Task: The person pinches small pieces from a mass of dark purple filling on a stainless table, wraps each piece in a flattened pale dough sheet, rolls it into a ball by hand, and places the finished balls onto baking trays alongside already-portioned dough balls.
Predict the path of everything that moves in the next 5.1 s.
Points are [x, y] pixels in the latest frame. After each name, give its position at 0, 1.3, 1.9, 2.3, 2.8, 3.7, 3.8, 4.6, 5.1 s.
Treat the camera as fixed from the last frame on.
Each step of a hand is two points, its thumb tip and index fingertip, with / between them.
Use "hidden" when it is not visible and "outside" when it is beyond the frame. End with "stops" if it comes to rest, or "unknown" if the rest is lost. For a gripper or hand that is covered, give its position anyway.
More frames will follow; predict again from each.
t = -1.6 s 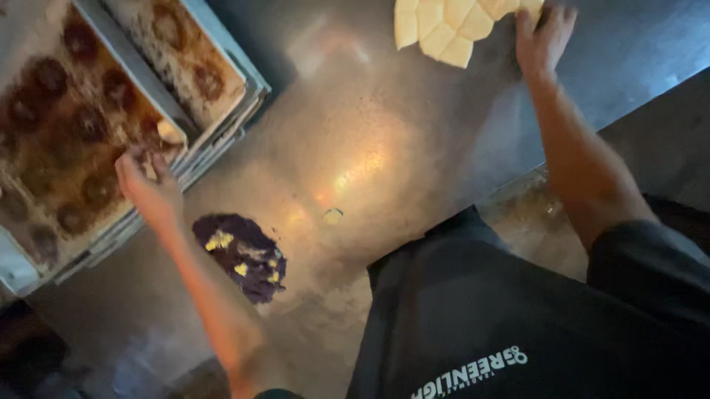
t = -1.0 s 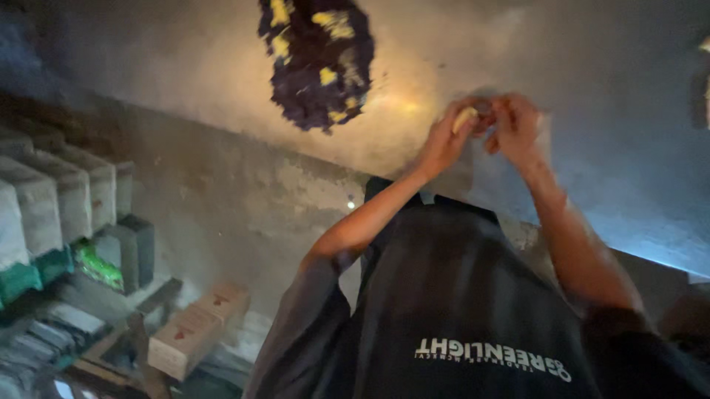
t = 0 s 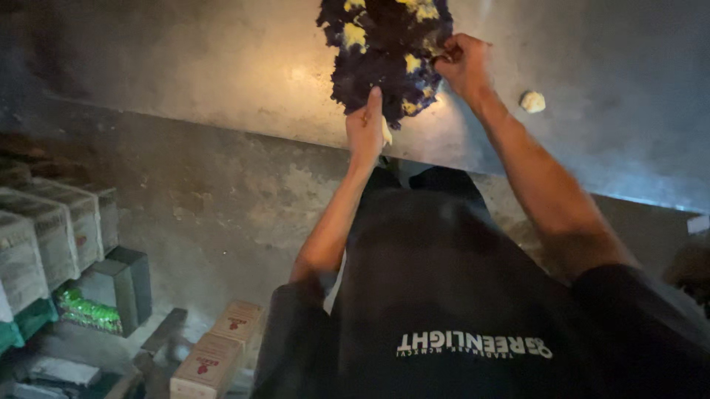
pale dough piece: [386, 133] [650, 69] [617, 106] [633, 102] [612, 106] [688, 138] [678, 138] [618, 126] [630, 125]
pale dough piece: hidden hidden hidden hidden hidden hidden outside [455, 126] [479, 145]
pinch of purple filling: [443, 54] [660, 78] hidden hidden hidden hidden hidden hidden hidden
left hand: [376, 92]/[382, 126] [654, 81]/[660, 57] [608, 118]/[627, 79] [644, 103]/[680, 73] [630, 96]/[657, 60] unknown
right hand: [437, 55]/[445, 42] [656, 82]/[666, 60] [639, 100]/[641, 90] [639, 111]/[646, 95] [619, 109]/[627, 95] [697, 153]/[695, 139] [687, 152]/[690, 139] [642, 132]/[647, 123] [647, 88]/[665, 60]

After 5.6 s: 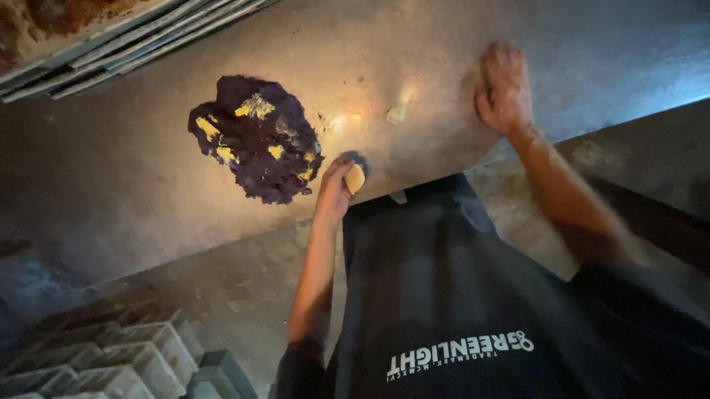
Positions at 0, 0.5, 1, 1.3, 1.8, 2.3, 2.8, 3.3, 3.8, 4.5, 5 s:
pale dough piece: [354, 178] [363, 162] [368, 172] [361, 181] [327, 190] [332, 176] [318, 187] [294, 202] [290, 226] [280, 219] [273, 177]
left hand: [349, 163]/[350, 161] [356, 148]/[358, 143] [359, 157]/[361, 153] [350, 169]/[352, 163] [315, 179]/[315, 173] [319, 166]/[320, 160] [306, 177]/[307, 172] [285, 196]/[286, 188] [270, 205]/[287, 215] [263, 216]/[271, 206] [246, 158]/[264, 175]
right hand: [488, 91]/[488, 62] [486, 82]/[479, 52] [473, 103]/[478, 95] [454, 88]/[457, 79] [440, 86]/[441, 69] [412, 88]/[413, 76] [432, 44]/[436, 29] unknown

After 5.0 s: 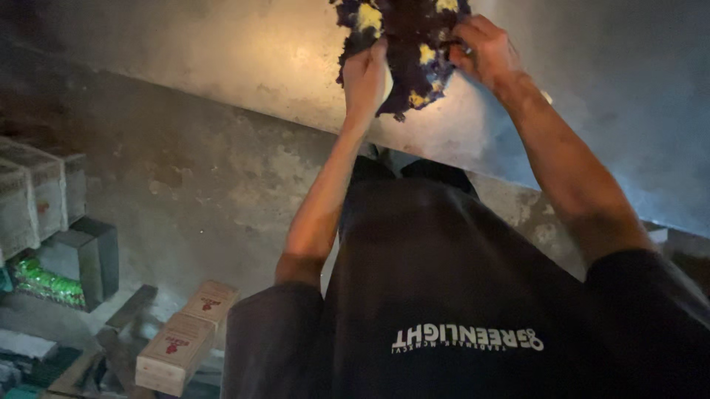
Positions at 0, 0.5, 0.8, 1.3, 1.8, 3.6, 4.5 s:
pale dough piece: [387, 84] [427, 88] [494, 69] [561, 87] [547, 121] [574, 137] [576, 133]
pale dough piece: hidden hidden hidden hidden hidden [686, 87] [413, 109]
pinch of purple filling: [456, 47] [454, 50] [501, 67] [562, 90] hidden hidden hidden
left hand: [380, 44]/[377, 76] [421, 66]/[425, 69] [492, 64]/[498, 46] [559, 87]/[568, 63] [546, 122]/[555, 101] [695, 102]/[699, 89] [414, 120]/[414, 111]
right hand: [455, 50]/[456, 35] [456, 64]/[457, 45] [505, 77]/[509, 59] [571, 101]/[582, 83] [551, 118]/[555, 110] [565, 156]/[572, 138] [584, 142]/[584, 140]

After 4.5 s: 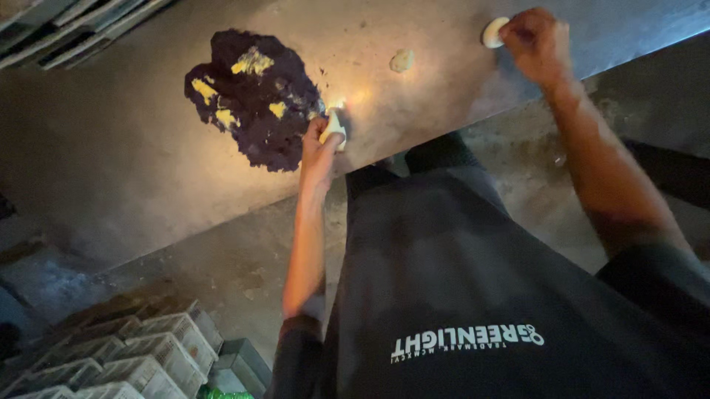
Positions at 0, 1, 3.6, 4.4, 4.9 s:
pale dough piece: [333, 130] [387, 126] [282, 187] [281, 168] [266, 176]
left hand: [340, 138]/[335, 130] [387, 123]/[380, 111] [264, 166]/[282, 173] [277, 170]/[276, 156] [236, 157]/[260, 168]
right hand: [510, 34]/[509, 32] [489, 31]/[478, 10] [334, 29]/[326, 10] [320, 66]/[308, 52] [308, 52]/[309, 38]

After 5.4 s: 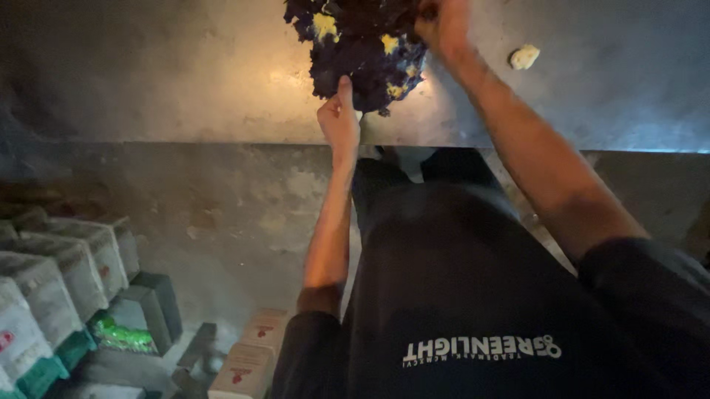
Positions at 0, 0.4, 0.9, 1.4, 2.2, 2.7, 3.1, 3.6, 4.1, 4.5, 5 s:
pale dough piece: [357, 115] [494, 54] [611, 59] [560, 73] [556, 70] [555, 68] [576, 66] [595, 77] [613, 86] [616, 85] [625, 81]
pale dough piece: hidden hidden hidden hidden hidden hidden hidden outside [500, 114] [426, 95] [430, 79]
pinch of purple filling: hidden [516, 52] [608, 59] hidden hidden hidden hidden hidden hidden hidden hidden
left hand: [347, 82]/[350, 116] [482, 61]/[484, 44] [593, 59]/[606, 31] [557, 76]/[562, 50] [551, 73]/[565, 45] [554, 72]/[559, 49] [551, 43]/[578, 5] outside [519, 109]/[517, 90] [437, 87]/[427, 75] [443, 64]/[431, 54]

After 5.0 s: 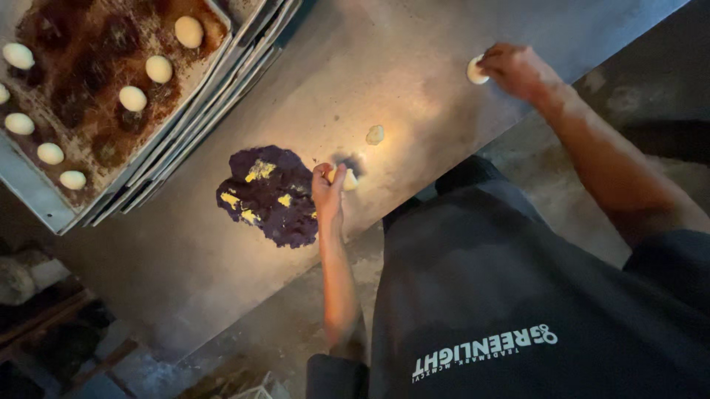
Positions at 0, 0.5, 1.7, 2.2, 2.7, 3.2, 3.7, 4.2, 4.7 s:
pale dough piece: [478, 70] [492, 46] [466, 48] hidden hidden hidden hidden hidden hidden
pale dough piece: [344, 178] [360, 166] [359, 204] [301, 276] [291, 277] [315, 238] [296, 255] [288, 193] [381, 93]
pinch of purple filling: hidden hidden hidden hidden hidden [294, 143] [288, 137] [316, 156] [390, 99]
left hand: [343, 165]/[333, 163] [352, 159]/[345, 153] [349, 201]/[347, 197] [300, 280]/[288, 265] [274, 274]/[281, 265] [291, 225]/[312, 232] [273, 255]/[290, 246] [260, 178]/[285, 196] [383, 100]/[378, 80]
right hand: [478, 65]/[474, 59] [479, 32]/[473, 1] [459, 57]/[454, 37] [253, 117]/[240, 108] [290, 94]/[283, 85] [290, 153]/[282, 137] [286, 152]/[279, 138] [318, 155]/[310, 149] [397, 97]/[388, 71]

